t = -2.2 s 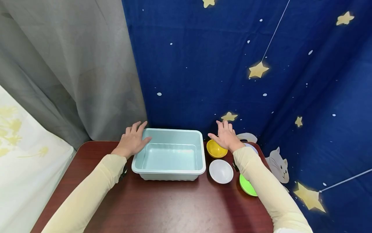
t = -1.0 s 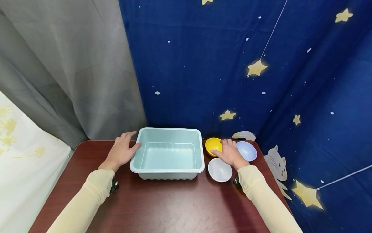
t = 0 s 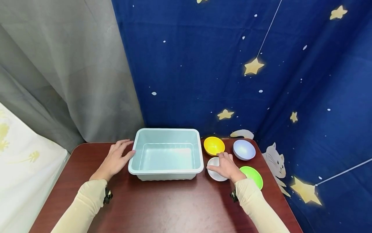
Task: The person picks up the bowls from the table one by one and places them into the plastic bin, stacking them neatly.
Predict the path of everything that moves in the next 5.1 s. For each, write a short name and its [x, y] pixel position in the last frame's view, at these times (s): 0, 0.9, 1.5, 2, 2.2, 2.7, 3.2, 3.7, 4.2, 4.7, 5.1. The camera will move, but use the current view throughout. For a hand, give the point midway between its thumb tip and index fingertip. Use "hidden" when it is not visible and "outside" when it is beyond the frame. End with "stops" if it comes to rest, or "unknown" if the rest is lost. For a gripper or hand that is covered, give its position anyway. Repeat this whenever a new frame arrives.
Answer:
white bowl: [219, 170] [218, 169] [218, 168] [219, 164] [220, 161] [220, 154] [216, 145] [209, 140] [199, 136] [193, 134] [185, 135]
right hand: [210, 162] [211, 168] [211, 167] [213, 163] [214, 160] [213, 153] [210, 144] [203, 140] [193, 135] [187, 134] [179, 135]

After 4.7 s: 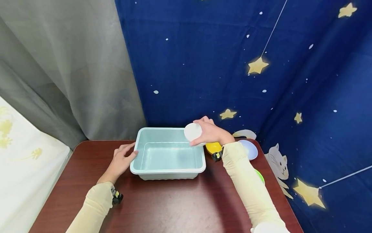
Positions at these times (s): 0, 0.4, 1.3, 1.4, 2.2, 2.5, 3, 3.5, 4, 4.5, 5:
white bowl: [195, 134] [187, 135] [174, 138] [172, 140] [165, 144] [165, 147] [164, 148] [163, 151] [162, 152] [162, 153] [164, 155]
right hand: [188, 133] [181, 135] [168, 140] [167, 141] [160, 146] [160, 148] [159, 150] [157, 151] [156, 154] stops

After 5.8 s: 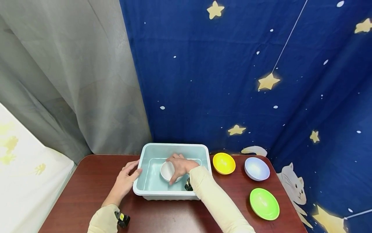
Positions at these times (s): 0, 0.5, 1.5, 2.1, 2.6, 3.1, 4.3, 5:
right hand: [164, 173] [165, 173] [164, 170] [165, 160] [170, 155] [179, 148] [207, 140] [215, 147]

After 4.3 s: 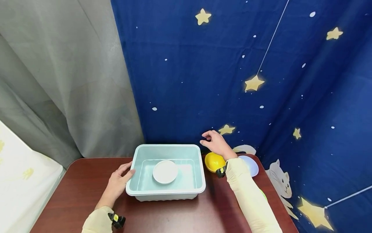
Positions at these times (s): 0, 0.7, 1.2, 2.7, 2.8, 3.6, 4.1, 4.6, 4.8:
yellow bowl: [216, 162] [216, 162] [216, 162] [214, 161] [214, 161] [213, 161] [215, 158] [215, 154] [216, 150]
right hand: [199, 139] [206, 146] [209, 149] [209, 161] [209, 162] [209, 161] [211, 158] [212, 153] [212, 149]

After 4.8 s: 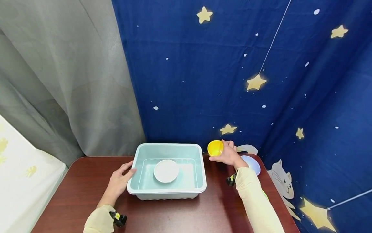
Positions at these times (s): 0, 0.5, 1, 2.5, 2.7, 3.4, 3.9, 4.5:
yellow bowl: [217, 150] [216, 145] [212, 141] [188, 145] [184, 146] [172, 152] [166, 155] [164, 159]
right hand: [213, 149] [212, 144] [208, 141] [184, 145] [180, 147] [167, 153] [162, 157] [160, 161]

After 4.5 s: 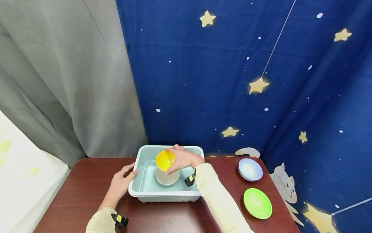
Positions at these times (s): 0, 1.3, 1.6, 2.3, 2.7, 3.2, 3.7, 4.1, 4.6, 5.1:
yellow bowl: [166, 161] [164, 168] [164, 169] [166, 171] stops
right hand: [161, 163] [159, 170] [160, 170] [161, 171] [162, 174] [161, 174] [161, 174] [159, 170] [163, 164] [171, 159]

